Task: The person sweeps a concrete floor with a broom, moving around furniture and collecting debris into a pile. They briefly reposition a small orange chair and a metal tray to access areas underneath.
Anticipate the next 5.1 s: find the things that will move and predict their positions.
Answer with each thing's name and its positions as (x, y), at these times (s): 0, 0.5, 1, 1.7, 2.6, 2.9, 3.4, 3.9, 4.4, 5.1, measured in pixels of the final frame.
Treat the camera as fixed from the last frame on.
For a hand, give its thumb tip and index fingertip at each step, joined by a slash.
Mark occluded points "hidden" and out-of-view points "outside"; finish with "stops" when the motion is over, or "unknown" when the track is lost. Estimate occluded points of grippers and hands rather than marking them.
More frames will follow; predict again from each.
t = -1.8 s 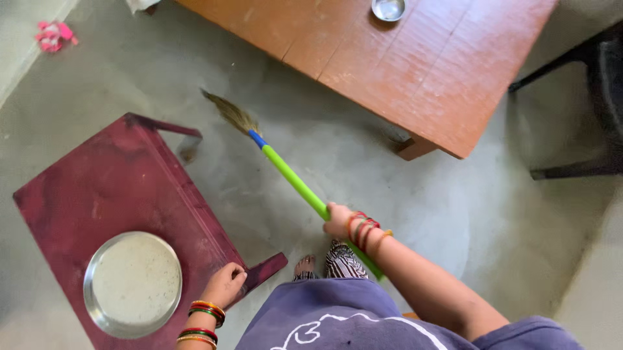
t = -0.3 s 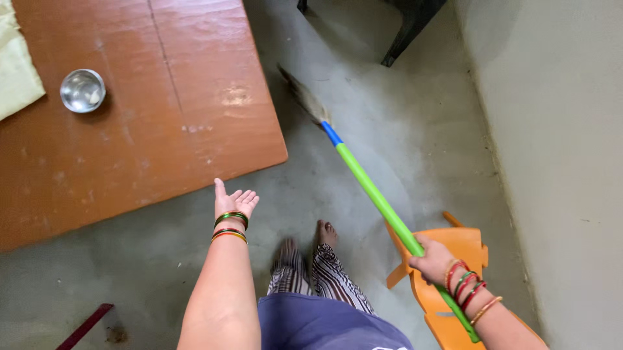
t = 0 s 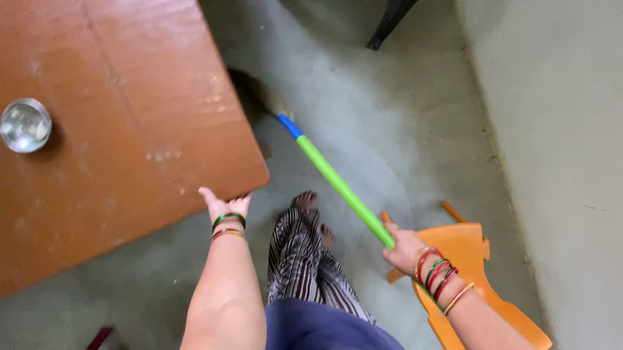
grass broom with green handle: (331, 175) (333, 171) (357, 163) (383, 110) (347, 89) (370, 131) (357, 236) outside (225, 328) (255, 312)
left hand: (199, 185)/(227, 181) (203, 189)/(220, 183) (204, 189)/(220, 180) (206, 194)/(222, 187) (219, 189)/(238, 193) (216, 208)/(228, 211) (220, 273)/(231, 266) outside outside outside
right hand: (386, 247)/(387, 224) (379, 247)/(379, 229) (434, 236)/(426, 219) (437, 114)/(431, 114) (420, 154)/(415, 132) (437, 197)/(435, 176) (393, 293)/(402, 288) outside outside (285, 340)/(293, 335)

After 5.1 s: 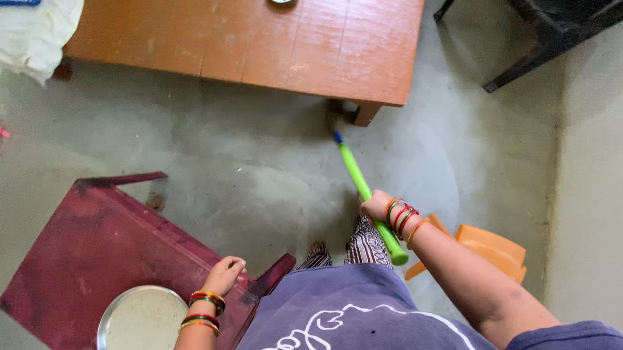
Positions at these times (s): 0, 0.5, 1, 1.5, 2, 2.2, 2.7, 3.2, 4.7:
grass broom with green handle: (355, 173) (404, 180) (403, 149) (400, 157) (389, 153) (394, 146) (397, 172) (411, 133) (347, 195)
left hand: (242, 261)/(244, 262) (301, 118)/(316, 131) (328, 94)/(342, 121) (344, 85)/(348, 98) (339, 81)/(342, 95) (341, 83)/(343, 96) (337, 86)/(340, 100) (335, 92)/(339, 104) (309, 205)/(309, 208)
right hand: (364, 204)/(370, 206) (451, 234)/(442, 222) (460, 190)/(448, 178) (450, 211)/(441, 197) (426, 222)/(421, 208) (416, 209)/(414, 199) (431, 221)/(425, 225) (442, 181)/(436, 181) (398, 229)/(398, 224)

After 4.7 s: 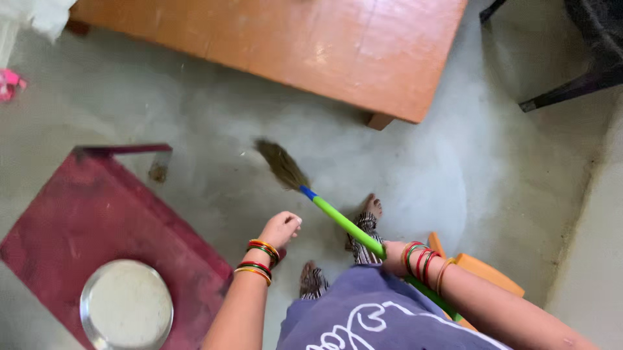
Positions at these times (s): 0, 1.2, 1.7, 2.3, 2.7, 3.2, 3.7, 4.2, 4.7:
grass broom with green handle: (339, 218) (316, 171) (239, 193) (345, 141) (244, 128) (196, 119) (236, 103) (157, 81) (131, 74)
left hand: (297, 221)/(297, 223) (206, 263)/(212, 262) (203, 204)/(204, 205) (190, 180)/(190, 181) (135, 196)/(136, 197) (125, 174)/(128, 176) (125, 156)/(126, 160) (124, 150)/(125, 151) (106, 163)/(114, 158)
right hand: (385, 267)/(386, 259) (332, 219)/(338, 222) (300, 224)/(305, 223) (343, 189)/(346, 192) (265, 166)/(270, 170) (249, 169)/(253, 162) (257, 140)/(262, 141) (201, 118)/(207, 115) (168, 111)/(177, 107)

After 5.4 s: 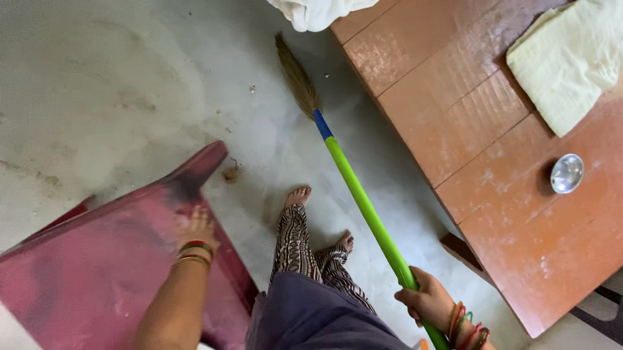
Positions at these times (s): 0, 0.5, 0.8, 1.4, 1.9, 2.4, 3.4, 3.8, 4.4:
grass broom with green handle: (355, 190) (342, 178) (361, 193) (452, 323) (348, 217) (337, 155) (397, 172) (378, 158) (490, 140)
maroon plastic table: (112, 292) (124, 303) (130, 306) stops
left hand: (218, 244)/(211, 220) (137, 254)/(115, 243) (216, 213)/(207, 204) (298, 279)/(292, 269) (281, 250)/(277, 237) (303, 232)/(298, 217) (310, 203)/(311, 197) (307, 203)/(310, 197) (312, 204)/(312, 202)
right hand: (394, 293)/(397, 286) (378, 279)/(381, 268) (389, 297)/(394, 280) outside (335, 280)/(339, 277) (343, 232)/(346, 229) (370, 207)/(371, 207) (367, 199)/(371, 198) (487, 147)/(483, 150)

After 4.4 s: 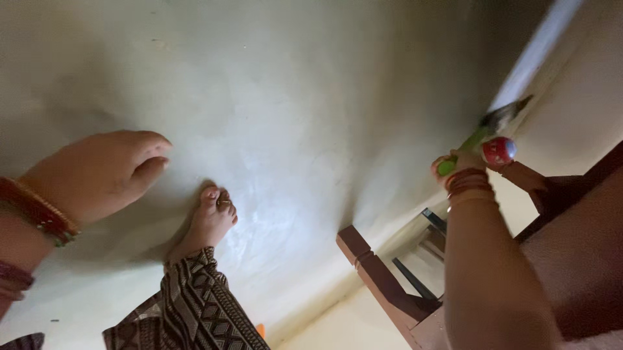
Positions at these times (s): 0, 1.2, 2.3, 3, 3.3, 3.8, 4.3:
grass broom with green handle: (475, 139) outside (361, 58) outside (426, 148) (108, 31) (509, 233)
left hand: (162, 162)/(156, 157) outside (122, 122)/(124, 93) unknown
right hand: (464, 148)/(459, 150) outside (314, 140)/(325, 148) (328, 298)/(332, 287) (371, 277)/(373, 283) outside outside

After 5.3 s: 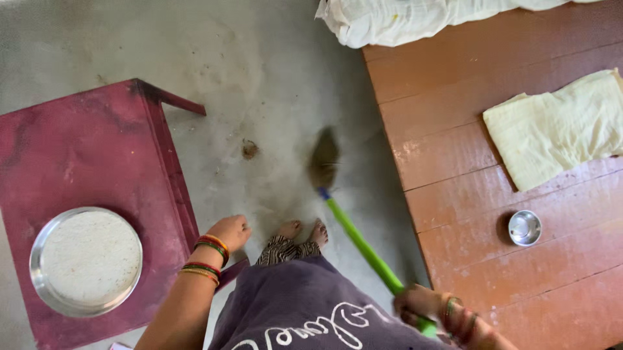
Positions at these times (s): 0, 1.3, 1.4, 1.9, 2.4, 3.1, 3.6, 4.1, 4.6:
grass broom with green handle: (355, 236) (299, 14) (298, 4) outside outside outside outside outside outside
left hand: (250, 228)/(244, 226) (234, 45)/(237, 53) (241, 18)/(244, 30) outside outside outside outside outside outside
right hand: (394, 307)/(402, 311) (301, 58)/(309, 59) (294, 38)/(299, 39) outside outside outside outside outside outside

